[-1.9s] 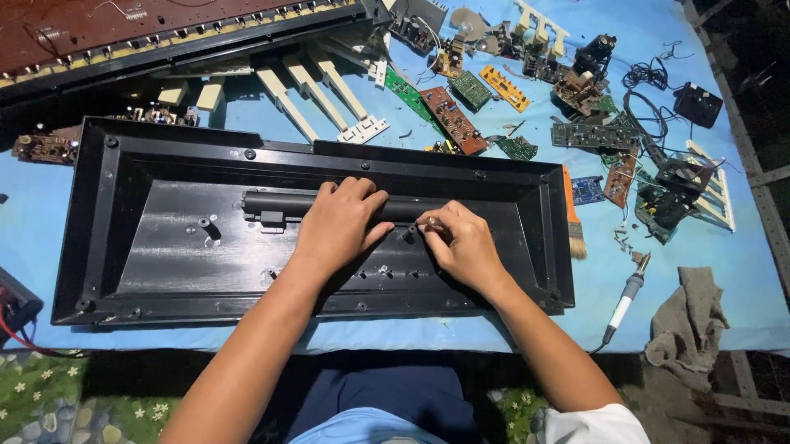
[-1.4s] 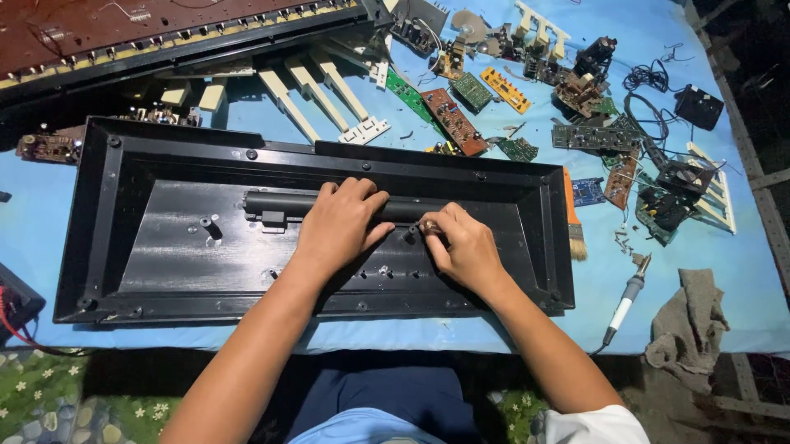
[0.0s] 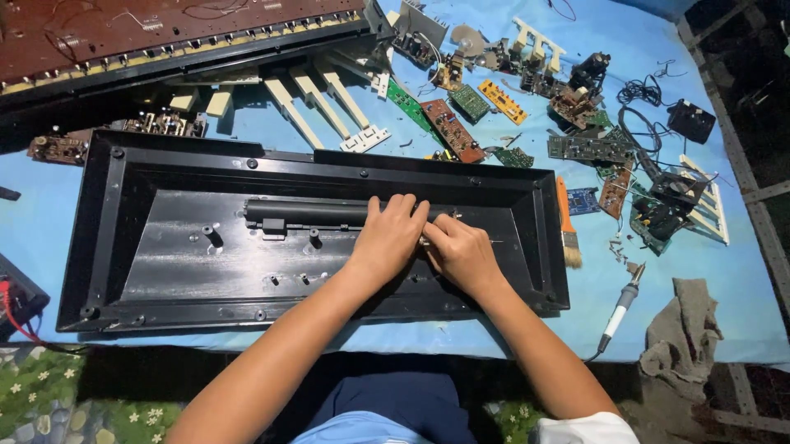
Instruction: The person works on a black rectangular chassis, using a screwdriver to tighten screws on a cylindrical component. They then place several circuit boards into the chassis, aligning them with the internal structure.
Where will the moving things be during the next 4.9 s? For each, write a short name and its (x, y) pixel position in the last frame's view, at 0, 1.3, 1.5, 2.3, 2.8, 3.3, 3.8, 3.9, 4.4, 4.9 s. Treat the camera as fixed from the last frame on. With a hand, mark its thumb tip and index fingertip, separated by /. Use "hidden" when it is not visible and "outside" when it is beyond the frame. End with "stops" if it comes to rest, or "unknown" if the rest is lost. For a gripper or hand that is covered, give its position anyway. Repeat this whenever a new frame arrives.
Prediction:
clear-handled screwdriver: (427, 242) (429, 242) (429, 240) (482, 204) (486, 199) (468, 203) (468, 201) (467, 201) (457, 198) (445, 200)
right hand: (435, 237)/(423, 232) (424, 246)/(427, 237) (424, 245)/(421, 232) (474, 201)/(462, 194) (471, 192)/(471, 179) (452, 200)/(457, 185) (453, 197)/(456, 183) (451, 198)/(455, 182) (445, 193)/(459, 162) (439, 200)/(447, 158)

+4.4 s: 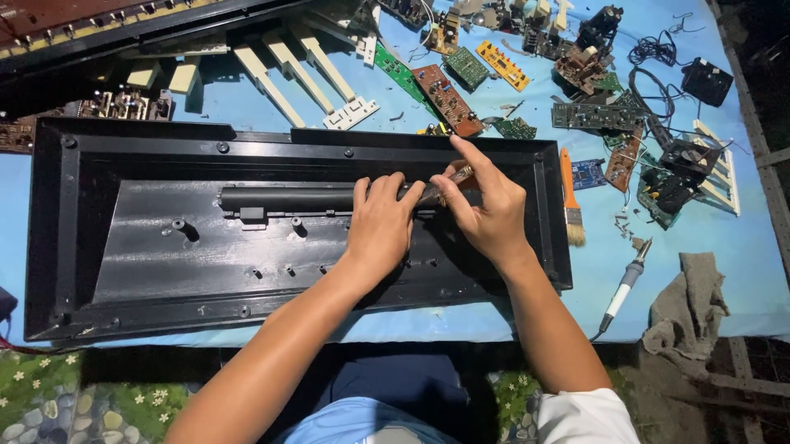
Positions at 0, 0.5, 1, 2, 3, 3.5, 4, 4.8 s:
clear-handled screwdriver: (452, 180) (437, 183) (428, 181) stops
right hand: (438, 174)/(453, 139) (432, 182)/(439, 135) (426, 181)/(427, 132) (418, 183)/(418, 149) (417, 184)/(418, 152) (423, 180)/(426, 142) (418, 182)/(414, 144) (418, 179)/(417, 139)

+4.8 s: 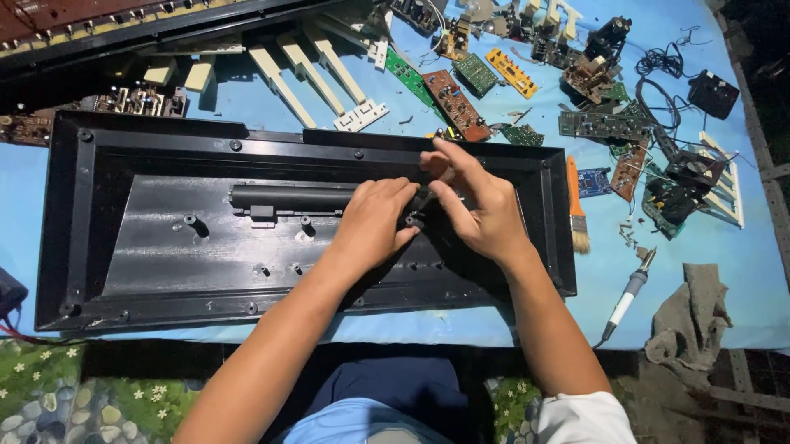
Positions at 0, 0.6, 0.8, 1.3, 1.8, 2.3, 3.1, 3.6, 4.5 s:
clear-handled screwdriver: (439, 184) (444, 188) (441, 185) (442, 184) (443, 186) (445, 186) (460, 195) (518, 194) (623, 221)
left hand: (412, 231)/(415, 185) (412, 232)/(414, 185) (412, 232)/(414, 185) (413, 233)/(415, 186) (412, 231)/(416, 186) (411, 232)/(415, 185) (374, 269)/(376, 205) (344, 293)/(339, 260) (334, 284)/(340, 259)
right hand: (430, 181)/(430, 141) (430, 185)/(437, 157) (434, 179)/(435, 145) (428, 187)/(427, 158) (432, 187)/(436, 158) (436, 185)/(438, 160) (456, 211)/(455, 184) (518, 206)/(518, 189) (615, 206)/(625, 196)

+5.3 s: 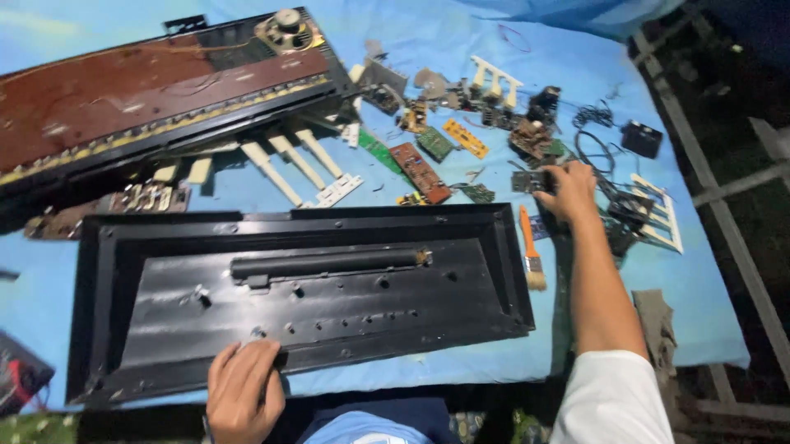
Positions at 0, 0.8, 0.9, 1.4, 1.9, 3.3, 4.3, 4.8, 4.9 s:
long dark green circuit board: (548, 183) (329, 273) (294, 290) (271, 298) (278, 313) (281, 314) (279, 313) (272, 310) (273, 309)
left hand: (264, 361)/(278, 349) (185, 355)/(202, 336) (187, 357)/(202, 337) (187, 357)/(201, 338) (181, 357)/(196, 338) (245, 343)/(223, 305) (241, 342)/(225, 303) (227, 333)/(201, 298) (229, 332)/(205, 298)
right hand: (535, 193)/(542, 169) (339, 263)/(328, 255) (301, 281)/(290, 274) (289, 311)/(270, 294) (296, 315)/(285, 301) (318, 310)/(315, 299) stops

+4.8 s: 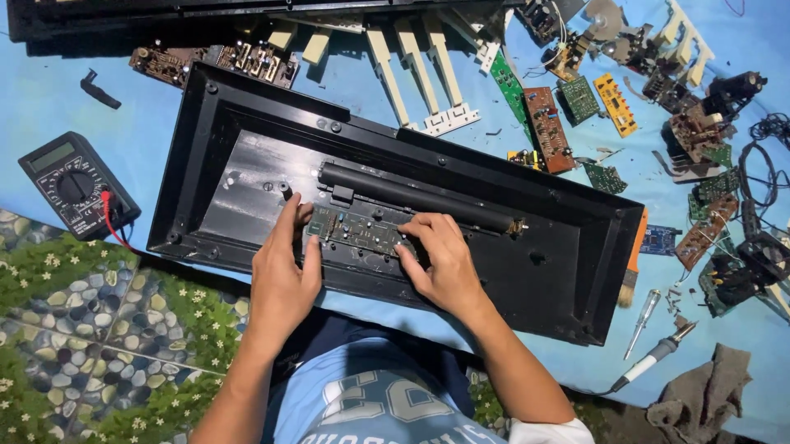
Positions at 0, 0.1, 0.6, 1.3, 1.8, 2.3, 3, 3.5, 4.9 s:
left hand: (312, 238)/(295, 194) (313, 238)/(298, 194) (321, 241)/(323, 218) (326, 242)/(319, 223) (329, 239)/(318, 223) (322, 244)/(313, 230) (312, 242)/(299, 225) (309, 240)/(296, 226) (401, 266)/(406, 231)
right hand: (398, 244)/(400, 229) (398, 244)/(400, 229) (420, 260)/(423, 237) (430, 264)/(434, 241) (430, 265)/(428, 240) (429, 265)/(427, 241) (421, 266)/(412, 242) (420, 266)/(410, 242) (683, 278)/(696, 265)

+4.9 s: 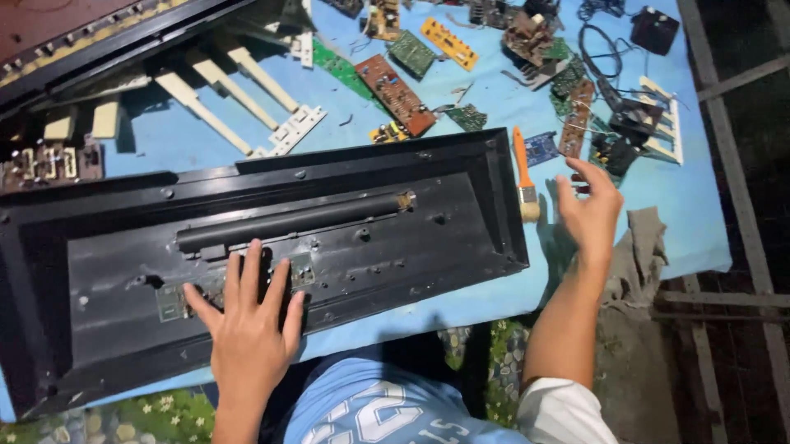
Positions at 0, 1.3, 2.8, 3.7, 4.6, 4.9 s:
long brown circuit board: (576, 120) (577, 118) (620, 138) (617, 161) (391, 253) (502, 192)
right hand: (562, 177)/(567, 160) (574, 147)/(585, 142) (627, 162)/(654, 146) (670, 202)/(687, 183) (444, 245)/(442, 218) (553, 185)/(553, 168)

